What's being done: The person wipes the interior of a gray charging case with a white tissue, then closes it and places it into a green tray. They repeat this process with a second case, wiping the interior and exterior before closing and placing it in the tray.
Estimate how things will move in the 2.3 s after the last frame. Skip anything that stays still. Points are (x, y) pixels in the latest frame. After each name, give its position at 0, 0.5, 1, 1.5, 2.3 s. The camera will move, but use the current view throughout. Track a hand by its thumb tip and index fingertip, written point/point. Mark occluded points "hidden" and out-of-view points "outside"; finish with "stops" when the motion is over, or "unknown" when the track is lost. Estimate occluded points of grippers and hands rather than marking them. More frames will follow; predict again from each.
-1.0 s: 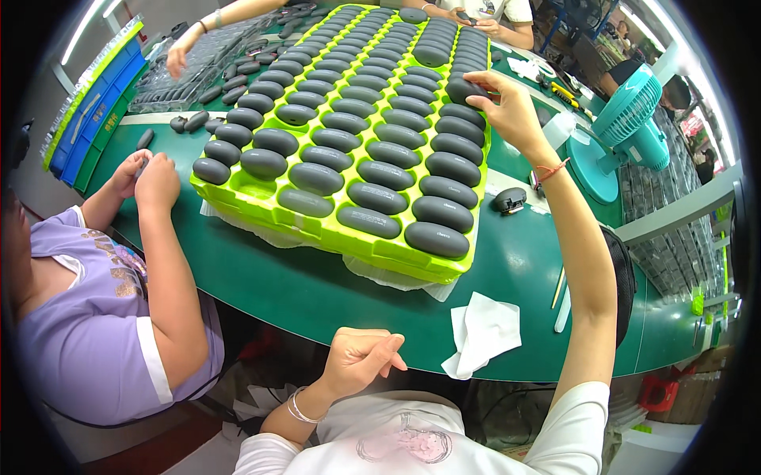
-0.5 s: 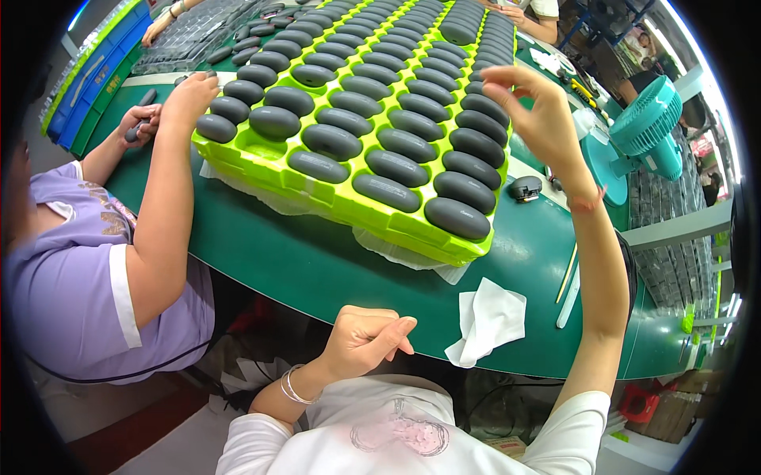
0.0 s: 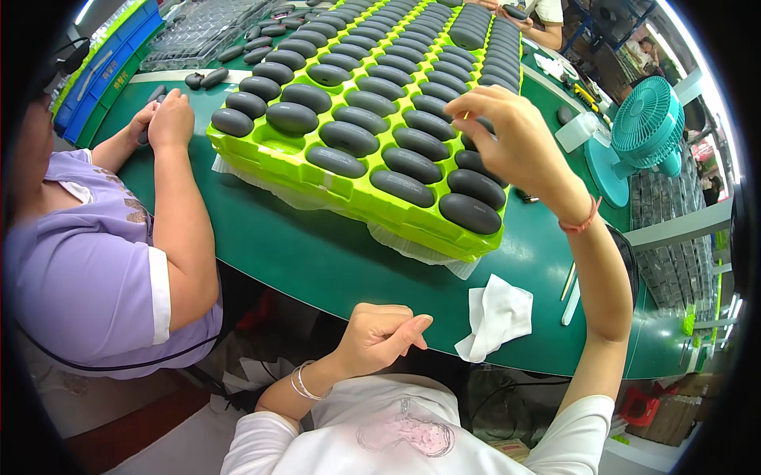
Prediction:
gray oval charging case: (413, 165) (413, 165) (398, 162) (416, 136) (491, 276)
left hand: (421, 320)/(420, 344) (427, 327)/(418, 345) (427, 328)/(424, 346) (397, 311)/(406, 334) (398, 203)/(406, 174)
right hand: (462, 122)/(457, 115) (453, 127)/(447, 119) (436, 179)/(423, 169) (441, 150)/(432, 106) (501, 291)/(495, 249)

